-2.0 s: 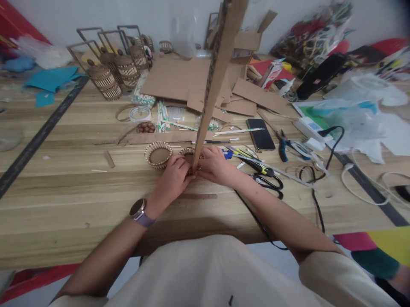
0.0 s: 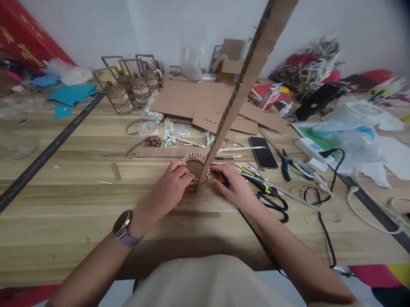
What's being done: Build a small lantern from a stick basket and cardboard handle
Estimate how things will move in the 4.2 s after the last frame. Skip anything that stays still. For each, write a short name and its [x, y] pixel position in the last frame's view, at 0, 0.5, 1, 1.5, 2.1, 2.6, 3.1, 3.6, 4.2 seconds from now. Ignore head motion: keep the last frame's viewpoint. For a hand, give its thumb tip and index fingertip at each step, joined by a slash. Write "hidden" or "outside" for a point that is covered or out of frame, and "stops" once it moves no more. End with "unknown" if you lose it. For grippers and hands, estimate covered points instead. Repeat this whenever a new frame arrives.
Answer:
round stick basket: [194, 168] [195, 169] [194, 170] [196, 169] [198, 168] [199, 168] [198, 167] [185, 156] [172, 193]
blue hot glue gun: [224, 179] [224, 179] [224, 179] [224, 179] [224, 179] [224, 179] [224, 179] [225, 174] [250, 167]
left hand: [190, 179]/[194, 180] [191, 180]/[196, 181] [189, 192]/[180, 154] [194, 186]/[191, 155] [195, 188]/[187, 156] [193, 189]/[186, 155] [186, 170]/[192, 171] [182, 158]/[181, 157] [169, 187]/[169, 191]
right hand: [213, 179]/[208, 170] [215, 179]/[209, 166] [210, 177]/[203, 177] [212, 173]/[205, 175] [214, 171]/[209, 174] [214, 174]/[207, 174] [215, 171]/[206, 169] [225, 186]/[230, 190] [247, 183]/[250, 181]

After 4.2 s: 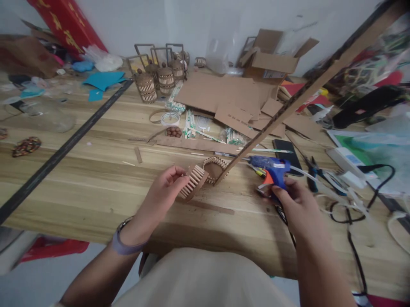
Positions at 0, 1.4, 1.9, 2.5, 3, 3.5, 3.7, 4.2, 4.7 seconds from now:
round stick basket: [193, 182] [201, 199] [203, 198] [204, 197] [204, 197] [204, 197] [203, 197] [204, 198] [202, 191]
blue hot glue gun: [274, 170] [232, 215] [234, 215] [236, 214] [236, 214] [236, 215] [236, 215] [242, 215] [254, 207]
left hand: [190, 176]/[189, 180] [201, 183]/[191, 192] [201, 185]/[195, 191] [202, 185]/[195, 193] [202, 185]/[196, 193] [202, 183]/[196, 191] [202, 182]/[197, 191] [205, 186]/[195, 196] [199, 187]/[197, 190]
right hand: [269, 185]/[273, 184] [219, 215]/[222, 214] [221, 215]/[223, 214] [221, 213]/[230, 218] [220, 212]/[230, 218] [220, 213]/[231, 219] [221, 213]/[231, 219] [226, 214]/[233, 217] [236, 209]/[237, 214]

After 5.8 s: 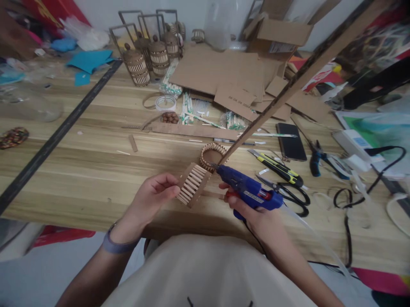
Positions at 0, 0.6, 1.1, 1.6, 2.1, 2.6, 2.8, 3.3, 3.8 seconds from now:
round stick basket: [193, 185] [183, 178] [181, 179] [182, 180] [180, 185] [183, 185] [182, 185] [181, 181] [178, 175]
blue hot glue gun: [249, 190] [221, 172] [217, 172] [214, 173] [211, 176] [212, 175] [211, 176] [210, 181] [235, 192]
left hand: [182, 189]/[179, 188] [180, 192]/[184, 195] [189, 196]/[192, 197] [177, 195]/[181, 198] [174, 198]/[179, 200] [164, 196]/[177, 189] [175, 194]/[168, 166] [187, 193]/[196, 184] [181, 190]/[188, 186]
right hand: [227, 195]/[223, 189] [203, 179]/[204, 174] [201, 179]/[204, 175] [199, 182]/[203, 181] [199, 183]/[200, 182] [200, 182]/[201, 183] [198, 183]/[200, 183] [195, 187]/[198, 185] [215, 198]/[219, 197]

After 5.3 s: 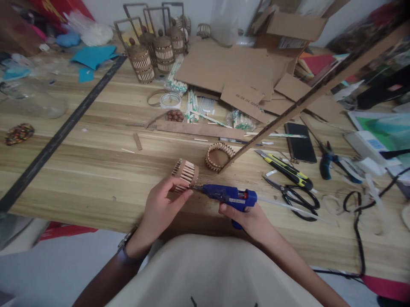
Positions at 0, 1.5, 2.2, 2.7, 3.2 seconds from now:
blue hot glue gun: [231, 198] [232, 202] [239, 204] [263, 195] [269, 182]
right hand: [216, 204]/[219, 205] [216, 206]/[221, 208] [224, 209]/[232, 211] [265, 219]/[252, 200] [264, 193]/[262, 184]

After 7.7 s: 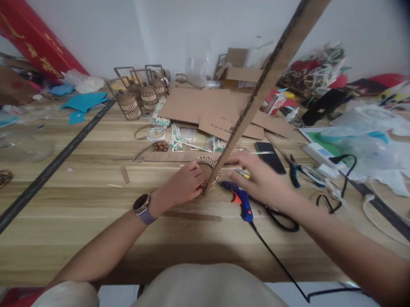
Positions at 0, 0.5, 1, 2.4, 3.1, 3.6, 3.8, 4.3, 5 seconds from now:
left hand: [202, 186]/[205, 185] [204, 186]/[204, 185] [205, 183]/[204, 184] [201, 190]/[203, 185] [200, 195]/[206, 178] [200, 194]/[206, 178] [200, 196]/[203, 187] [180, 171]/[176, 190] [195, 176]/[199, 178]
right hand: [226, 175]/[222, 163] [218, 181]/[213, 178] [219, 177]/[216, 176] [219, 177]/[213, 176] [220, 181]/[207, 171] [208, 189]/[202, 183] [208, 188]/[199, 180] [214, 188]/[205, 178] [211, 179]/[205, 174]

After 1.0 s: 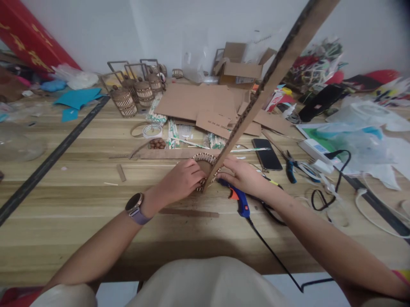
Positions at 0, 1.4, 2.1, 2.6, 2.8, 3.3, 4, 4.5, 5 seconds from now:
round stick basket: [204, 167] [203, 171] [201, 173] [199, 174] [198, 174] [199, 173] [200, 168] [200, 173] [200, 173]
left hand: [203, 181]/[201, 181] [199, 187]/[201, 182] [197, 192]/[204, 176] [198, 191]/[204, 175] [198, 193]/[200, 184] [177, 168]/[173, 188] [192, 174]/[196, 175] [189, 181]/[193, 182] [189, 185]/[194, 182]
right hand: [217, 174]/[213, 173] [217, 174]/[210, 173] [217, 178]/[204, 168] [206, 186]/[200, 180] [205, 185]/[196, 178] [211, 185]/[202, 175] [209, 176]/[203, 171] [214, 178]/[208, 180] [214, 179]/[207, 181]

